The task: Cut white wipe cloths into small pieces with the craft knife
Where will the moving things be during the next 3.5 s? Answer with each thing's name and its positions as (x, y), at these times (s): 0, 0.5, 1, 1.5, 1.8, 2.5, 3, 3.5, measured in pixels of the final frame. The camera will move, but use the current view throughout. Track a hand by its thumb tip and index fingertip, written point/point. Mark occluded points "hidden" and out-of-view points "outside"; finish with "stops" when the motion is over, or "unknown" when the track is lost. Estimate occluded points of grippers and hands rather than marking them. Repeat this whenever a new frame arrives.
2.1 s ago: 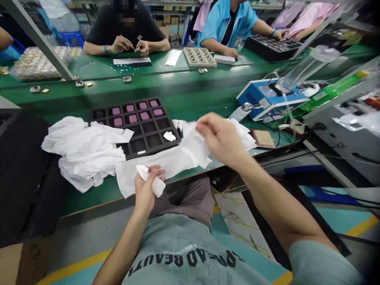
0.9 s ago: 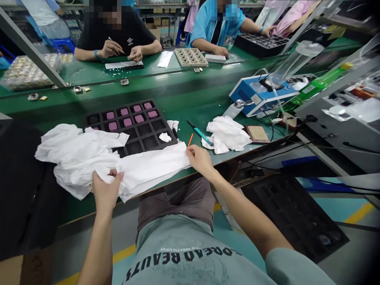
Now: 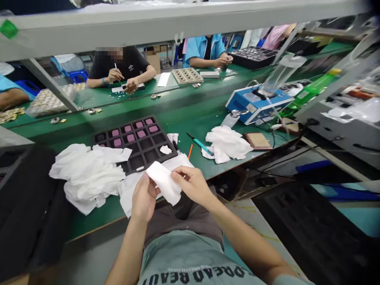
white wipe cloth: (164, 181) (166, 174) (164, 180) (165, 178) (169, 178) (158, 128) (168, 150) (157, 180)
left hand: (152, 172)/(158, 170) (160, 178)/(155, 181) (165, 177)/(162, 181) (157, 175)/(149, 173) (167, 179)/(165, 176) (147, 169)/(152, 161) (137, 170)/(139, 169) (130, 186)/(127, 189)
right hand: (171, 174)/(169, 178) (178, 164)/(177, 167) (166, 178)/(166, 182) (174, 166)/(174, 171) (167, 168)/(170, 174) (131, 64)/(139, 93) (185, 96)/(188, 109) (190, 159)/(189, 159)

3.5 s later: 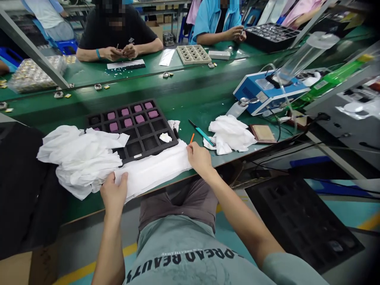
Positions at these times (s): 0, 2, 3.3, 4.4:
teal craft knife: (202, 133) (202, 133) (202, 133) (233, 166)
white wipe cloth: (154, 169) (169, 169) (192, 162) (177, 169)
right hand: (189, 148)/(189, 148) (208, 155)/(205, 155) (209, 155)/(207, 149) (235, 174)/(231, 169)

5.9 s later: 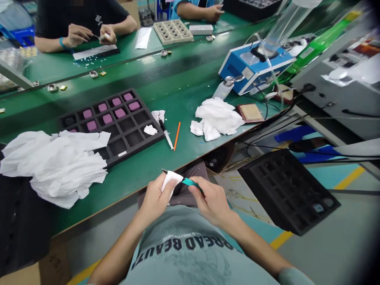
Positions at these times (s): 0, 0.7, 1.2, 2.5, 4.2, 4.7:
teal craft knife: (187, 181) (187, 192) (186, 203) (189, 202) (237, 115) (182, 130)
white wipe cloth: (171, 180) (170, 196) (170, 210) (176, 210) hidden hidden
pile of white wipe cloths: (56, 165) (56, 165) (56, 165) (56, 165) (56, 165) (66, 177)
left hand: (175, 181)/(172, 189) (173, 194)/(171, 203) (179, 209)/(169, 221) (185, 212)/(170, 223) (126, 186)/(122, 176) (65, 174)/(62, 157)
right hand: (191, 186)/(186, 185) (189, 197)/(185, 194) (190, 209)/(183, 205) (192, 207)/(187, 202) (226, 118)/(238, 111) (185, 133)/(185, 125)

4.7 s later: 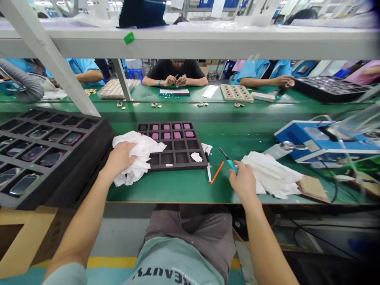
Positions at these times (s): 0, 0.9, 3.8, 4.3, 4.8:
teal craft knife: (231, 164) (240, 164) stops
pile of white wipe cloths: (134, 157) (127, 142) (127, 149) stops
large white wipe cloth: hidden (169, 137) (217, 106) (197, 150) (192, 165)
left hand: (135, 155)/(138, 143) (122, 131)/(120, 123) unknown
right hand: (233, 168)/(234, 161) (183, 133)/(182, 133) outside (272, 109)/(269, 121) (248, 152)/(244, 156)

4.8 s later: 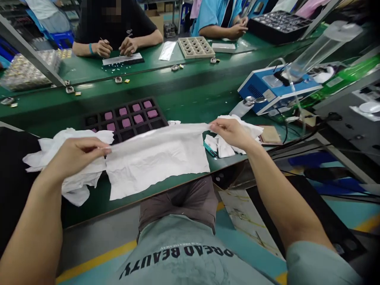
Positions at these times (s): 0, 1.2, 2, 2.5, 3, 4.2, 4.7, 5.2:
large white wipe cloth: (159, 157) (159, 165) (164, 178) (155, 176) (154, 171) (153, 182) (161, 178) (163, 179)
right hand: (210, 126)/(208, 130) (244, 134)/(245, 134) (216, 165)/(213, 167) (200, 157)/(196, 153) (215, 149)/(213, 150) (204, 158)/(209, 159) (206, 164)/(210, 164) (206, 166)/(208, 167)

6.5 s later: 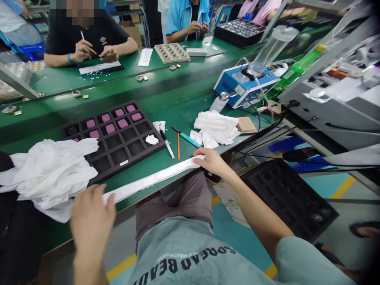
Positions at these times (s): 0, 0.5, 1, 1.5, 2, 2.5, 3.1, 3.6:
teal craft knife: (186, 137) (186, 137) (186, 137) (186, 137) (186, 137) (186, 135) (196, 123) (217, 131)
large white wipe cloth: (154, 179) (146, 179) (148, 178) (148, 178) (140, 184) (142, 182) stops
left hand: (122, 189)/(118, 182) (165, 185)/(157, 170) unknown
right hand: (195, 159)/(194, 156) (193, 157)/(191, 154) (194, 155)/(192, 153) (196, 151)/(195, 145) (175, 155)/(174, 150) (192, 139)/(190, 136) (201, 131)/(200, 130) (215, 142)/(215, 142)

